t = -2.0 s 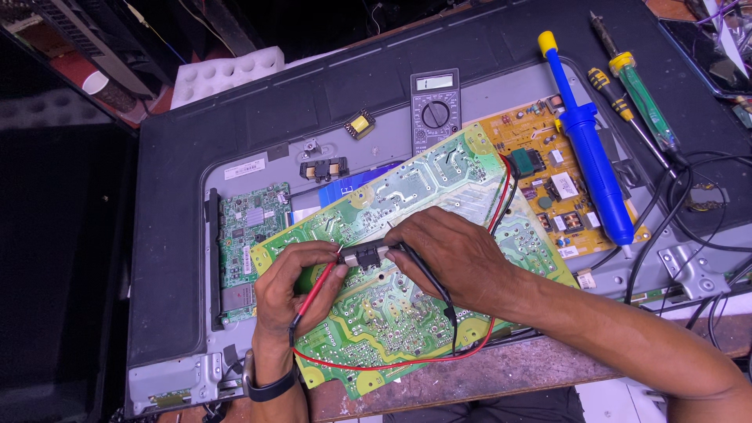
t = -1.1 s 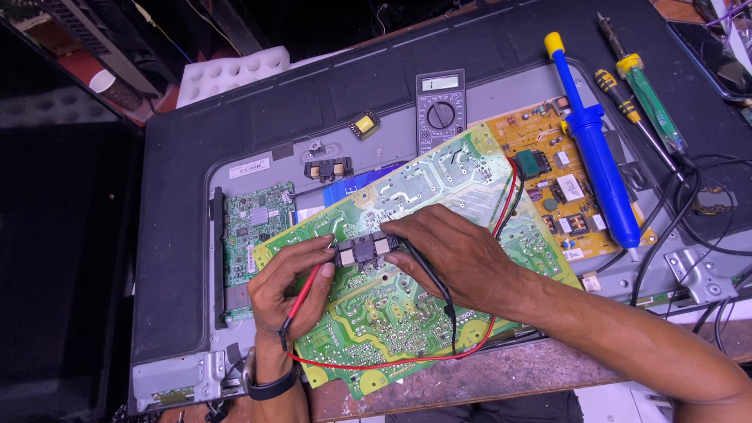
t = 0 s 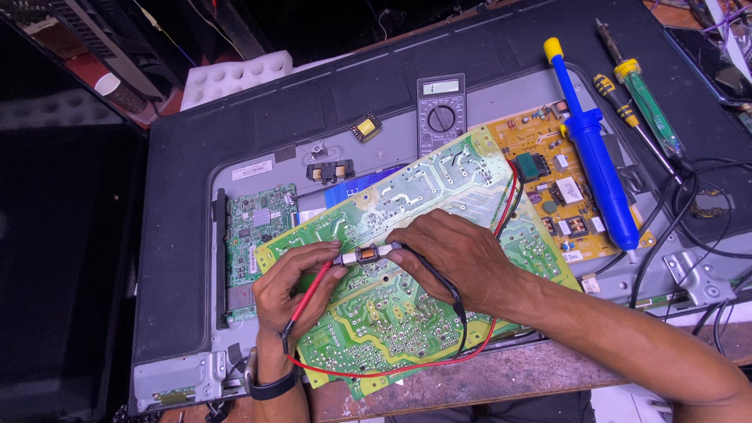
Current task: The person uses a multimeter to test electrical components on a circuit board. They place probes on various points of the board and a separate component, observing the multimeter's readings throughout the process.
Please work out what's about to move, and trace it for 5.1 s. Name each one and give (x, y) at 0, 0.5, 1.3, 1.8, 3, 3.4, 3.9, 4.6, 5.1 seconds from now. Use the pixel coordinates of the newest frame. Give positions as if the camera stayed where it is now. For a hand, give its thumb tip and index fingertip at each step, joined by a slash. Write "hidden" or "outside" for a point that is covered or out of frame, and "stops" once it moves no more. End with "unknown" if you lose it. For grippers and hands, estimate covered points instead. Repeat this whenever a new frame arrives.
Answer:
black multimeter probe: (434, 273) (433, 271) (435, 271) (430, 278) (423, 296) (421, 290) (419, 285) (415, 294) (416, 287)
left hand: (344, 263)/(336, 255) (341, 263)/(333, 255) (339, 262)/(332, 249) (345, 260)/(336, 249) (334, 258)/(325, 242) (336, 267)/(331, 251) (339, 276)/(333, 261) (339, 264)/(329, 246) (339, 266)/(329, 250)
right hand: (391, 253)/(388, 239) (391, 250)/(381, 233) (391, 253)/(382, 234) (390, 256)/(381, 229) (398, 267)/(381, 250) (398, 258)/(381, 241) (421, 254)/(380, 235) (398, 268)/(378, 235) (397, 265)/(380, 232)

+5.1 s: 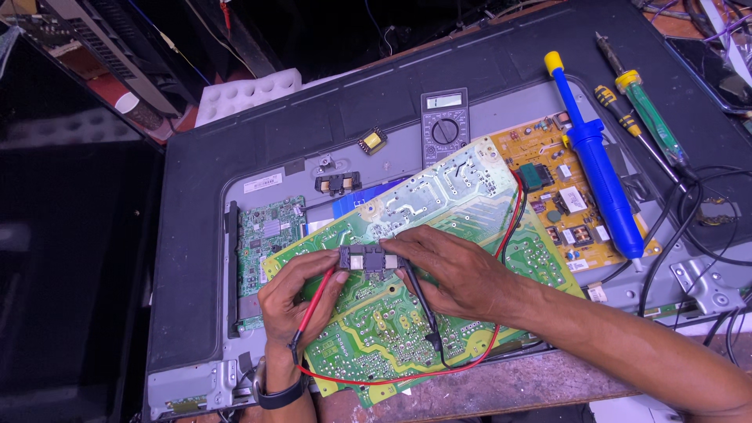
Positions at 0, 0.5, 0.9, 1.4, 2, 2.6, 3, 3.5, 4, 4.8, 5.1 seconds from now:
red multimeter probe: (315, 301) (314, 310) (315, 314) (315, 301) (316, 301) (319, 301) (312, 311) (310, 304) (312, 301) (322, 328) (327, 332)
black multimeter probe: (419, 296) (420, 299) (422, 296) (432, 282) (435, 283) (436, 286) (434, 278) (433, 278) (433, 277) (440, 291) (441, 291)
left hand: (345, 275)/(336, 260) (350, 280)/(343, 272) (352, 284)/(345, 277) (346, 273)/(337, 261) (345, 271)/(337, 263) (348, 270)/(344, 264) (342, 277)/(333, 272) (340, 269)/(332, 265) (342, 268)/(335, 263) (354, 287)/(340, 290) (351, 287)/(338, 295)
right hand: (401, 274)/(384, 243) (418, 268)/(384, 249) (416, 265)/(387, 249) (402, 273)/(390, 242) (401, 274)/(390, 241) (400, 279)/(392, 246) (404, 269)/(391, 236) (401, 270)/(389, 234) (402, 270)/(389, 234) (410, 265)/(401, 259) (406, 265)/(399, 259)

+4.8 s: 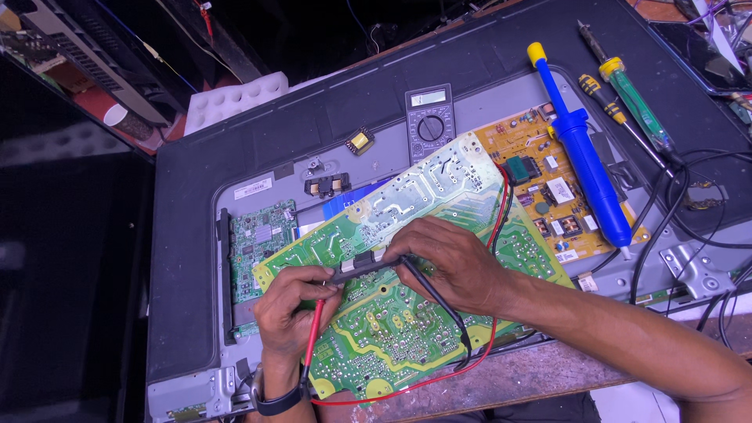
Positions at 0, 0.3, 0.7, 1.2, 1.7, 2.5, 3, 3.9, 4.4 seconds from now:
black transformer with white windings: (364, 264) (361, 263) (360, 258) (360, 248) (346, 238) (356, 237) stops
black transformer with tan windings: (327, 186) (327, 186) (327, 186) (327, 186) (327, 186) (328, 181) (363, 262) (376, 275) (375, 272)
red multimeter probe: (314, 331) (319, 335) (322, 334) (313, 311) (291, 335) (295, 320) (285, 322) (303, 328) (301, 324)
black multimeter probe: (430, 289) (430, 289) (430, 284) (422, 271) (358, 303) (324, 264) stops
left hand: (345, 289)/(331, 292) (342, 289)/(329, 298) (342, 285)/(330, 296) (340, 267)/(325, 274) (302, 292)/(320, 263) (296, 271)/(318, 264) (287, 272)/(316, 256) (317, 276)/(343, 271) (312, 273)/(336, 265)
right hand: (397, 265)/(388, 259) (393, 265)/(385, 260) (388, 269)/(383, 254) (383, 250)/(375, 236) (362, 267)/(361, 251) (340, 185)/(339, 174) (378, 264)/(381, 251) (393, 277)/(376, 254) (396, 276)/(385, 260)

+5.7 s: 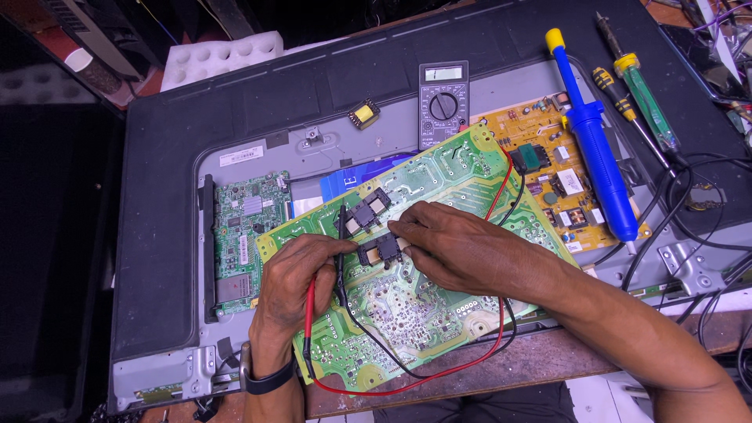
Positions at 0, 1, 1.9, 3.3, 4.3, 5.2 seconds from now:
red multimeter probe: (309, 307) (296, 333) (305, 332) (336, 286) (336, 284) (343, 289)
black multimeter probe: (341, 248) (341, 248) (401, 261) (444, 271) (443, 268) (441, 276)
left hand: (324, 254)/(354, 248) (326, 278)/(356, 257) (343, 297)/(342, 243) (369, 278)/(365, 270) (367, 278)/(365, 276) (374, 287)/(370, 281)
right hand: (408, 251)/(399, 244) (417, 252)/(382, 196) (393, 256)/(384, 246) (416, 264)/(414, 270) (418, 262)/(414, 264) (422, 278)/(412, 270)

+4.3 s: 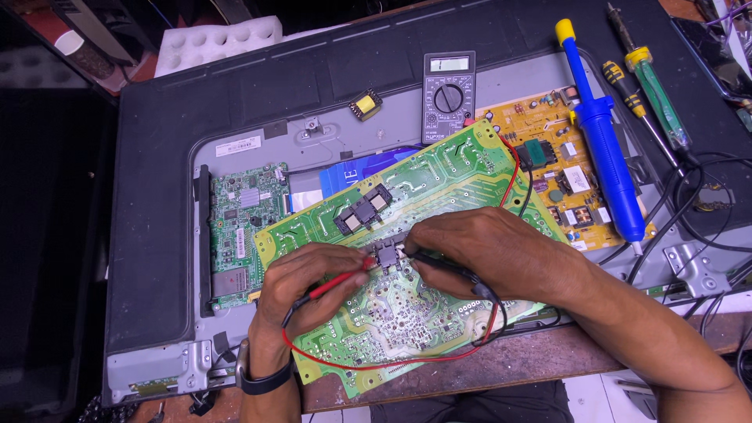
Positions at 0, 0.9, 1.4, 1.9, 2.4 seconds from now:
right hand: (422, 260)/(417, 262) (425, 276)/(415, 268) stops

